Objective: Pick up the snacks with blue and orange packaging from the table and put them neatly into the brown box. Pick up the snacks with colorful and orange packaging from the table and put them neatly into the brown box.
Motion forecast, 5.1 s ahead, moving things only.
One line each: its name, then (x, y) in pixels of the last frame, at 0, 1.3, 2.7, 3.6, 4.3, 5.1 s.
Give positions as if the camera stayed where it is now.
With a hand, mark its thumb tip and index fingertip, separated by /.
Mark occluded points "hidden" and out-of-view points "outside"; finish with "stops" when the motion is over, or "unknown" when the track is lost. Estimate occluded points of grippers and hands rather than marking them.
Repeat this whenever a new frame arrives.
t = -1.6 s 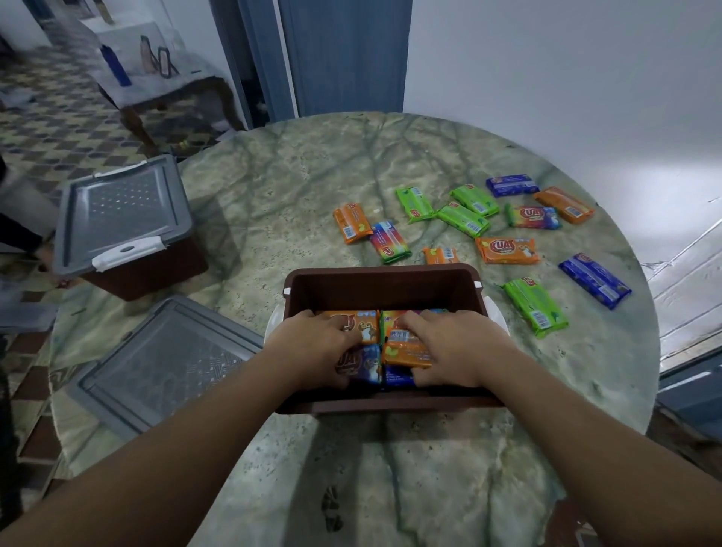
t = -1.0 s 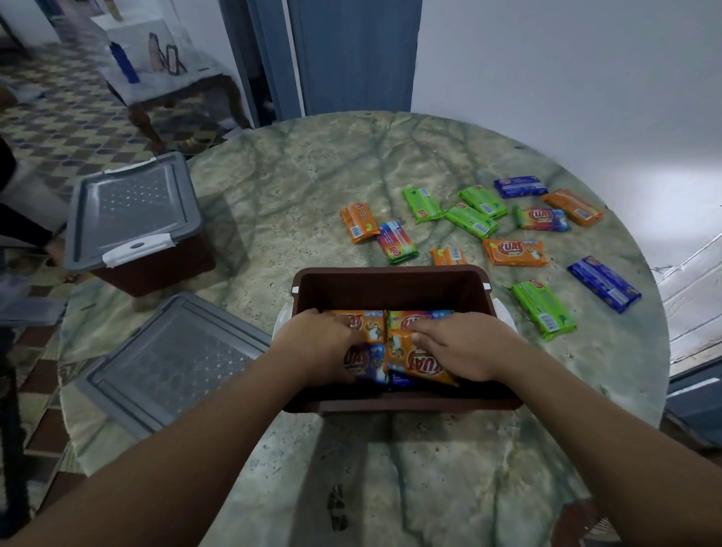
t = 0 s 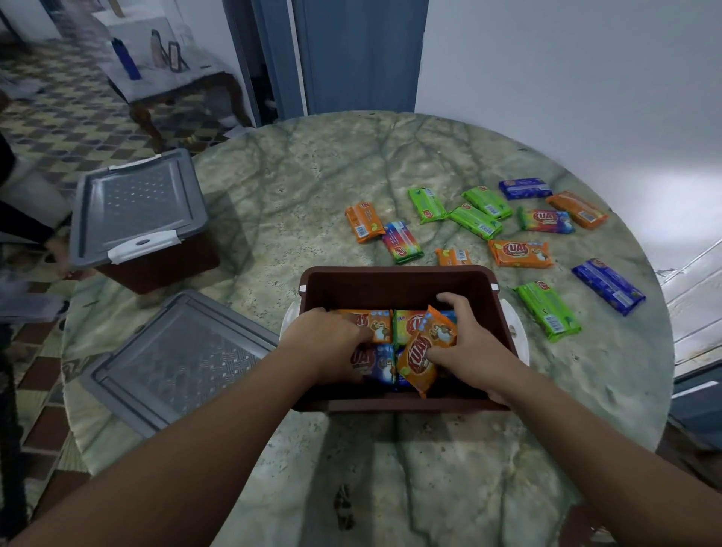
blue multicolored snack packet: (362, 363) (361, 363) (366, 339) stops
orange snack packet: (425, 351) (429, 366) (434, 355) stops
rainbow snack packet: (402, 241) (402, 241) (402, 241) (403, 245) (419, 201) (388, 296)
orange snack packet: (453, 258) (453, 258) (453, 258) (450, 264) (461, 212) (442, 310)
left hand: (372, 370)/(374, 329) (373, 372)/(377, 328) (414, 217)/(385, 243) (398, 240)/(423, 229) (430, 220)/(423, 183) (384, 305)/(382, 295)
right hand: (425, 352)/(432, 303) (418, 383)/(411, 335) (451, 237)/(455, 268) (443, 277)/(468, 246) (439, 230)/(472, 200) (430, 329)/(436, 283)

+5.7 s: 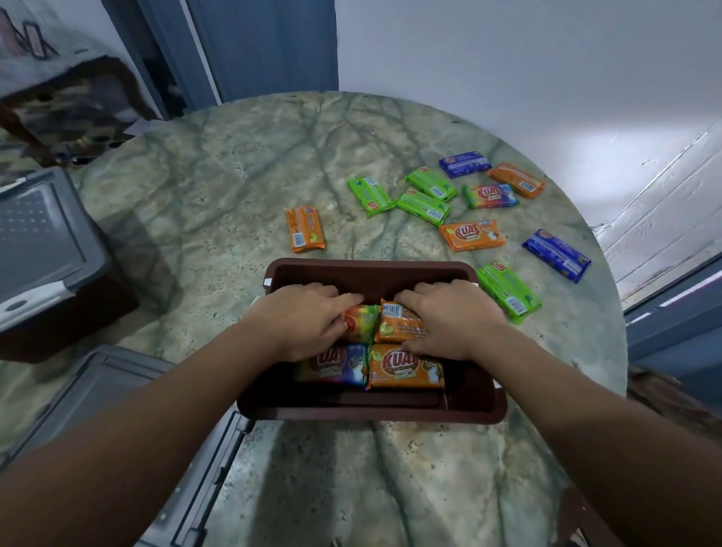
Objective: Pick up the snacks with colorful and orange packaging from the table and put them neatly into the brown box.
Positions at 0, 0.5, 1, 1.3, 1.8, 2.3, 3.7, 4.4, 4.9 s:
rainbow snack packet: (347, 323) (342, 321) (338, 320) (338, 320) (339, 320) (343, 322) (335, 321) stops
orange snack packet: (407, 323) (405, 320) (403, 307) (408, 323) (403, 322) (404, 320) (403, 321) (390, 290) (394, 309)
left hand: (351, 312)/(366, 286) (342, 337)/(351, 313) (347, 337)/(349, 305) (346, 338)/(346, 306) (356, 332)/(348, 303) (364, 329)/(361, 298) (332, 329)/(333, 297) (334, 326)/(333, 305) (334, 326)/(333, 308)
right hand: (395, 341)/(390, 288) (395, 341)/(394, 287) (395, 306)/(394, 300) (397, 296)/(394, 286) (396, 336)/(392, 303) (392, 327)/(388, 296) (392, 328)/(391, 295) (392, 305)/(407, 285) (395, 302)/(416, 288)

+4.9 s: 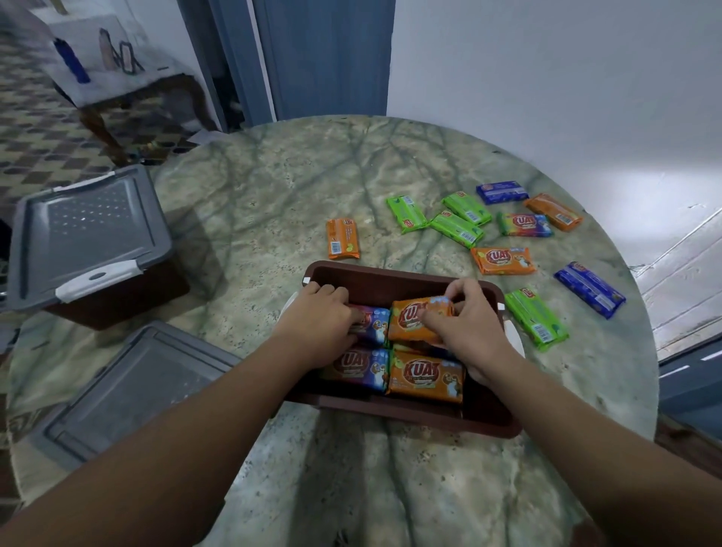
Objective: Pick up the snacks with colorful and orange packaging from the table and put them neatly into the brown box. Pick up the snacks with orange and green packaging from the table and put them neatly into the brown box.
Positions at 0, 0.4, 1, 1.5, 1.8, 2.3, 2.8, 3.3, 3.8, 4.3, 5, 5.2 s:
open brown plastic box: (403, 347) (403, 347) (403, 347) (399, 350) (426, 356) (464, 375) (469, 373) stops
rainbow snack packet: (360, 324) (360, 324) (423, 335) stops
orange snack packet: (421, 319) (420, 331) (489, 349) stops
orange snack packet: (343, 238) (343, 238) (343, 238) (343, 238) (343, 238) (343, 238) (343, 238) (343, 238) (344, 231) (399, 198) (424, 367) (426, 364)
green snack packet: (536, 317) (536, 317) (536, 317) (536, 317) (536, 317) (536, 317) (525, 303) (496, 277) (470, 255) (475, 241) (498, 367) (494, 374)
left hand: (362, 328)/(362, 312) (362, 329)/(365, 310) (367, 303)/(363, 283) (376, 285)/(354, 278) (402, 289)/(380, 281) (454, 306)/(417, 293) (457, 234)/(433, 273) (410, 248)/(376, 230) (366, 242)/(335, 224) (423, 216)/(387, 202) (423, 395)/(437, 343) (425, 384)/(433, 355)
right hand: (422, 312)/(444, 301) (418, 352)/(419, 304) (416, 307)/(425, 280) (431, 297)/(434, 275) (457, 304)/(463, 285) (487, 311)/(503, 308) (509, 313)/(540, 285) (485, 298)/(498, 257) (451, 273)/(466, 231) (457, 260)/(480, 210) (485, 392)/(490, 330) (483, 403)/(485, 339)

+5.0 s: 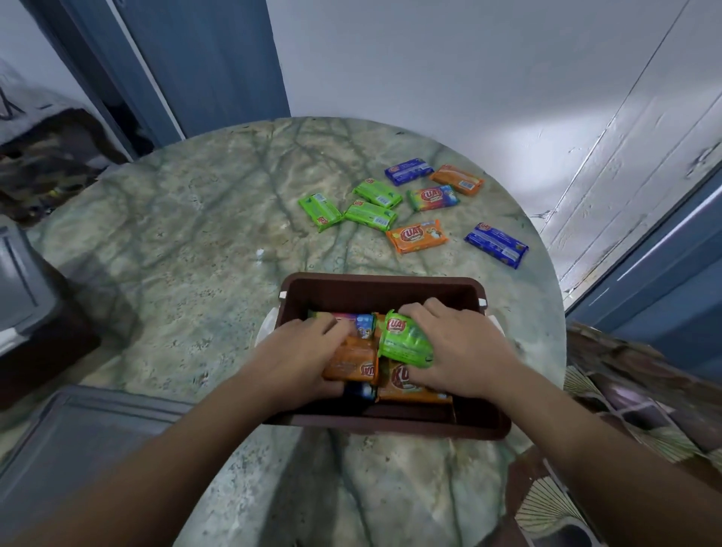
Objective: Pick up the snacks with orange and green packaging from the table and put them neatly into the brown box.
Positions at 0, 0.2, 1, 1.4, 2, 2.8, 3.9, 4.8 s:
orange snack packet: (344, 360) (346, 356) (347, 370) (352, 343) (343, 360) (345, 375) stops
green snack packet: (411, 342) (409, 349) (411, 357) (411, 359) (411, 358) (411, 357) (412, 360) (408, 373)
left hand: (346, 387)/(353, 334) (347, 376)/(353, 345) (359, 357)/(359, 340) (356, 349)/(357, 327) (339, 354)/(336, 298) (347, 391)/(357, 331) (353, 384)/(360, 335) (353, 385)/(362, 335)
right hand: (403, 368)/(400, 308) (402, 379)/(397, 318) (403, 384)/(401, 324) (404, 386)/(395, 324) (407, 386)/(398, 325) (404, 384)/(395, 322) (403, 344)/(399, 331) (406, 400)/(387, 337)

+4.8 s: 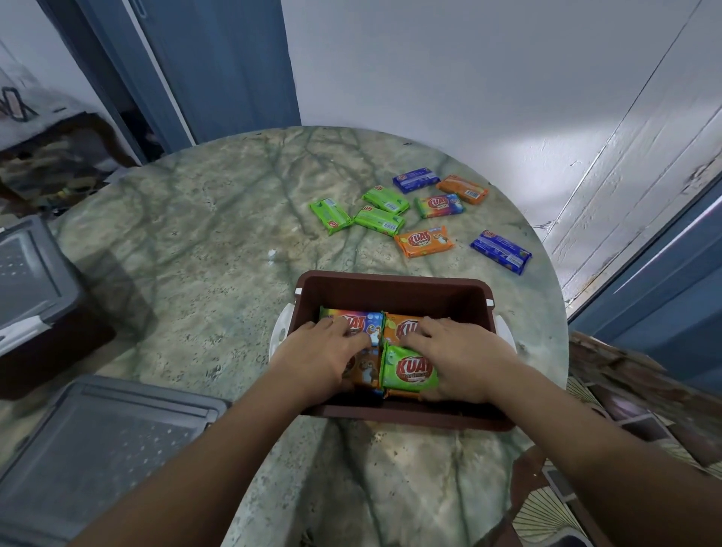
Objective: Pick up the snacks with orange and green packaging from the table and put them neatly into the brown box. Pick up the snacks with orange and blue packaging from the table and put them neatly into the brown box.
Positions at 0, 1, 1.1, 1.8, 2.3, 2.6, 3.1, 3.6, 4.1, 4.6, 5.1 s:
open brown plastic box: (395, 350) (394, 351) (400, 346) (450, 308) stops
orange snack packet: (353, 368) (397, 321) stops
green snack packet: (416, 370) (466, 334) stops
orange snack packet: (424, 241) (424, 241) (424, 241) (424, 241) (424, 241) (424, 241) (433, 237) (431, 240) (427, 193) (413, 271) (410, 286)
dark blue snack packet: (501, 252) (501, 252) (501, 252) (501, 252) (501, 252) (501, 252) (489, 250) (482, 249) (474, 212) (467, 289) (464, 295)
left hand: (364, 379)/(373, 332) (366, 288)/(357, 273) (370, 283)/(362, 269) (415, 252)/(414, 236) (418, 259)/(412, 240) (427, 227)/(416, 248) (442, 249)/(431, 226) (437, 249)/(423, 227) (443, 212)/(414, 186) (426, 294)/(415, 250) (420, 297)/(415, 271)
right hand: (415, 395)/(397, 334) (426, 292)/(431, 276) (431, 290)/(437, 274) (475, 265)/(483, 249) (474, 269)/(482, 252) (466, 232)/(482, 261) (471, 261)/(488, 234) (479, 260)/(495, 239) (466, 219)/(491, 185) (462, 304)/(461, 261) (458, 309)/(451, 266)

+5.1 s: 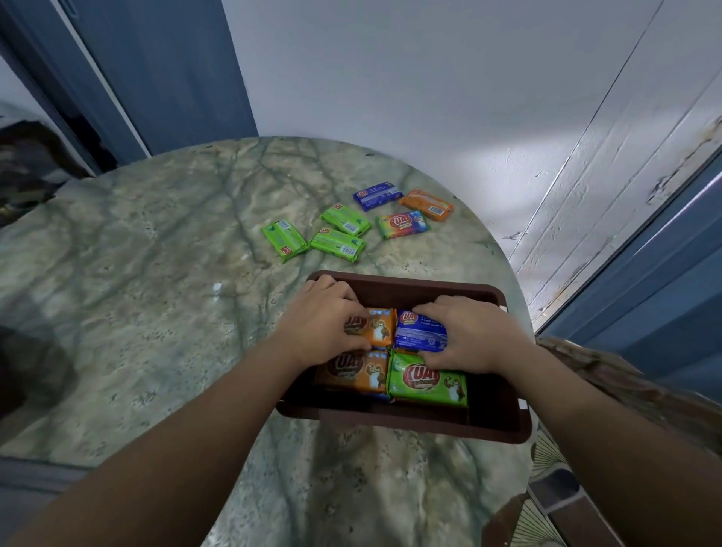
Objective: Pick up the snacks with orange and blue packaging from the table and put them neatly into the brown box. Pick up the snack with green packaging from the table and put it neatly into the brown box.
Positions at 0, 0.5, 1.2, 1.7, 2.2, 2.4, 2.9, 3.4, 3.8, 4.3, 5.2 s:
open brown plastic box: (405, 355) (405, 355) (405, 355) (405, 355) (403, 356) (400, 354) (360, 322) stops
orange snack packet: (365, 327) (364, 326) (363, 326) (363, 326) (309, 309) stops
dark blue snack packet: (425, 332) (424, 329) (428, 331) (425, 335) (375, 297) stops
green snack packet: (285, 239) (285, 239) (285, 239) (285, 239) (285, 239) (285, 239) (285, 239) (285, 239) (285, 239) (289, 242) (280, 211)
green snack packet: (337, 244) (337, 244) (337, 244) (337, 244) (337, 244) (337, 244) (337, 244) (337, 244) (337, 244) (329, 240) (328, 216)
left hand: (375, 342)/(370, 309) (373, 335)/(375, 307) (373, 338)/(374, 307) (372, 339)/(373, 308) (368, 292)/(351, 273) (359, 288)/(343, 282) (305, 275)/(286, 274) (308, 276)/(290, 269) (293, 235)/(285, 246) (300, 263)/(304, 263) (302, 226)/(265, 212)
right hand: (416, 354)/(410, 301) (415, 349)/(411, 299) (420, 307)/(414, 297) (411, 345)/(407, 302) (436, 296)/(434, 276) (431, 291)/(428, 274) (369, 261)/(363, 248) (364, 263)/(365, 252) (338, 231)/(354, 237) (333, 261)/(323, 240) (329, 237)/(337, 200)

